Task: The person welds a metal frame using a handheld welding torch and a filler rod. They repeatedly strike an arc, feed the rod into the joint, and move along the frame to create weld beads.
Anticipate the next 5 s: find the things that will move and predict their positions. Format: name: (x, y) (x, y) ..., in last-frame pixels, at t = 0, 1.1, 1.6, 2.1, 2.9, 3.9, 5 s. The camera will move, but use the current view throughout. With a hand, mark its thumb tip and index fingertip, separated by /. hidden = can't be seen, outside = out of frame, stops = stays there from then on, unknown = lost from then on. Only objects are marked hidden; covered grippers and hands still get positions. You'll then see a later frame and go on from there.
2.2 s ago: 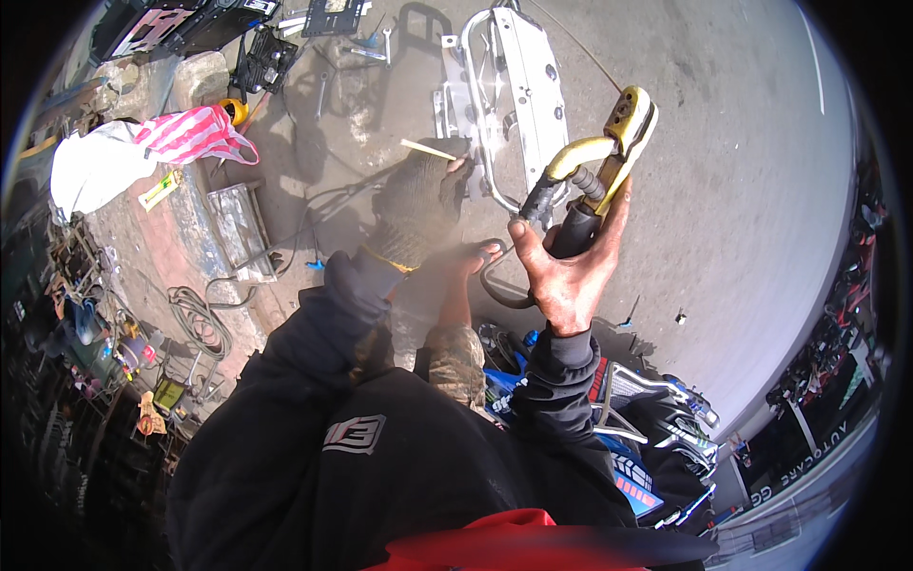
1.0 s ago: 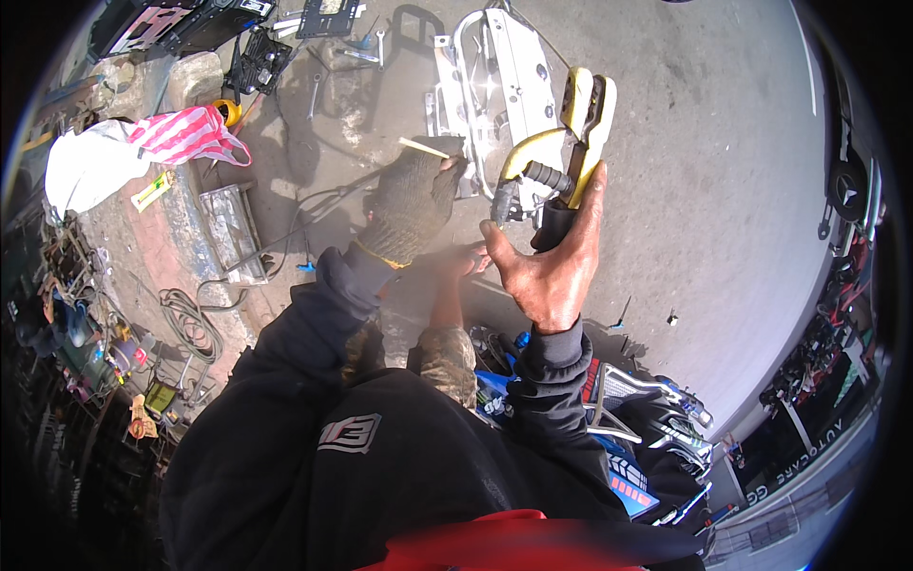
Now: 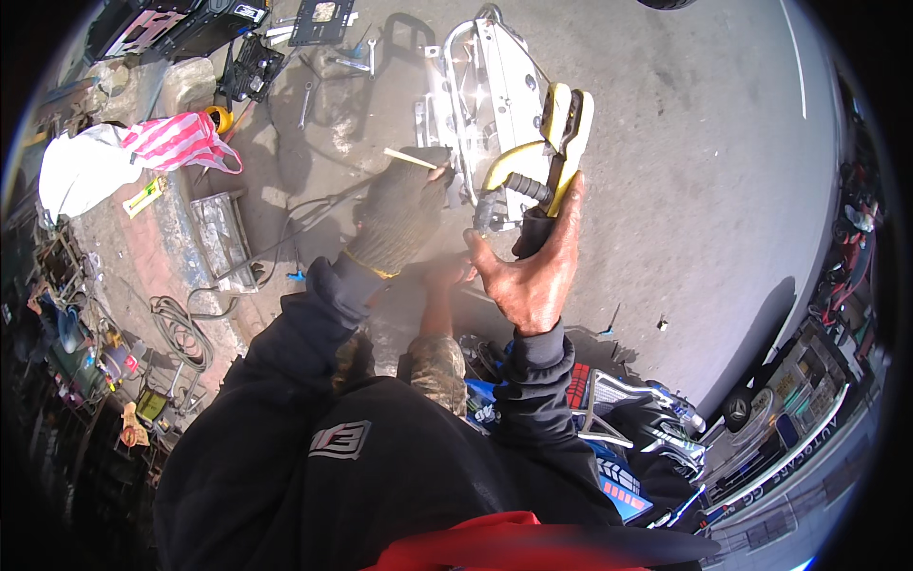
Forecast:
yellow welding electrode holder: (548, 168) (547, 168) (544, 163) (556, 166) (564, 146) (584, 168) (584, 164)
chrome metal rack frame: (482, 117) (483, 115) (483, 114) (484, 117) (483, 118) (494, 171) (494, 137)
thin pale stick: (409, 158) (406, 156) (409, 158) (409, 158) (425, 153) (437, 144) (425, 137)
left hand: (437, 187)/(440, 162) (439, 178)/(439, 157) (441, 176)/(443, 158) (438, 185)/(442, 166) (449, 174)/(450, 160) (455, 174)/(450, 148) (455, 167)/(438, 152)
right hand: (476, 238)/(581, 179) (476, 241)/(582, 180) (477, 237)/(584, 172) (478, 238)/(592, 175) (494, 227)/(607, 153) (520, 230)/(607, 140) (533, 239)/(613, 156)

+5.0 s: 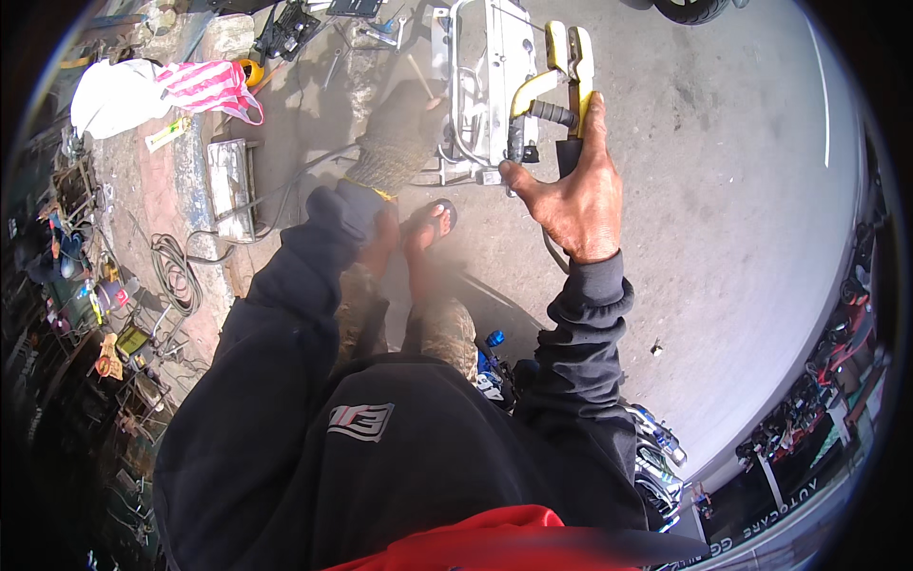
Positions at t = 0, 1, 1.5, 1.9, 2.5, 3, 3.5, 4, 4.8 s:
yellow welding electrode holder: (564, 103) (560, 57) (579, 58) (580, 57) (570, 61) (540, 94) (579, 118) (548, 94) (548, 98)
thin pale stick: (421, 79) (432, 102) (433, 105) (433, 102) (438, 97) (438, 98) (425, 105) (419, 115) (416, 110)
left hand: (445, 107)/(432, 96) (436, 131)/(442, 101) (434, 129)/(438, 108) (428, 136)/(443, 107) (431, 135)/(441, 107) (440, 132)/(442, 112) (438, 132)/(436, 114) (430, 144)/(433, 120) (428, 136)/(428, 115)
right hand: (507, 170)/(597, 104) (504, 127)/(608, 63) (501, 126)/(612, 66) (503, 129)/(612, 65) (512, 127)/(616, 69) (511, 174)/(577, 87) (519, 147)/(594, 121) (489, 159)/(584, 95) (497, 168)/(590, 98)

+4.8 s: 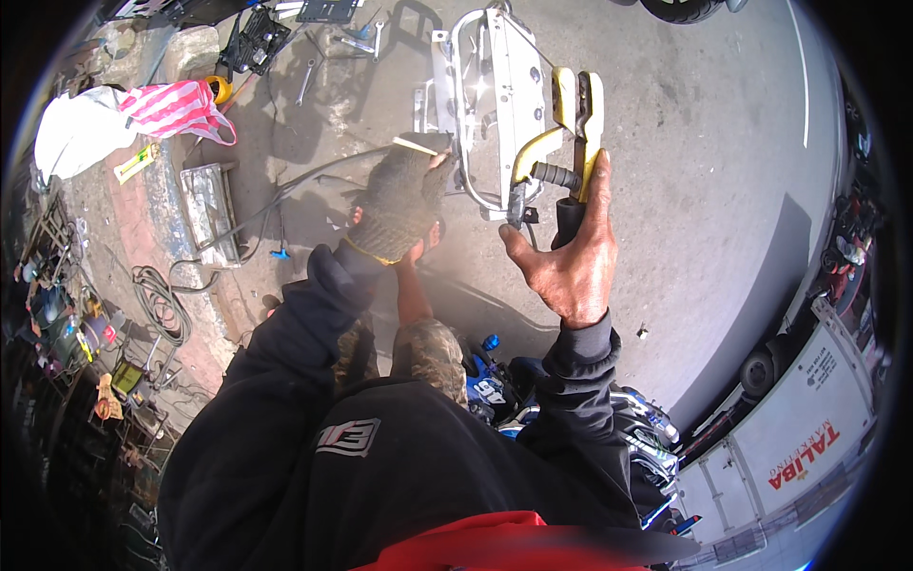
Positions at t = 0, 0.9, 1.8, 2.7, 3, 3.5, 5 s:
left hand: (434, 180)/(425, 145) (439, 172)/(438, 155) (430, 184)/(434, 146) (430, 189)/(432, 148) (430, 197)/(430, 146) (434, 202)/(430, 145) (433, 209)/(430, 142)

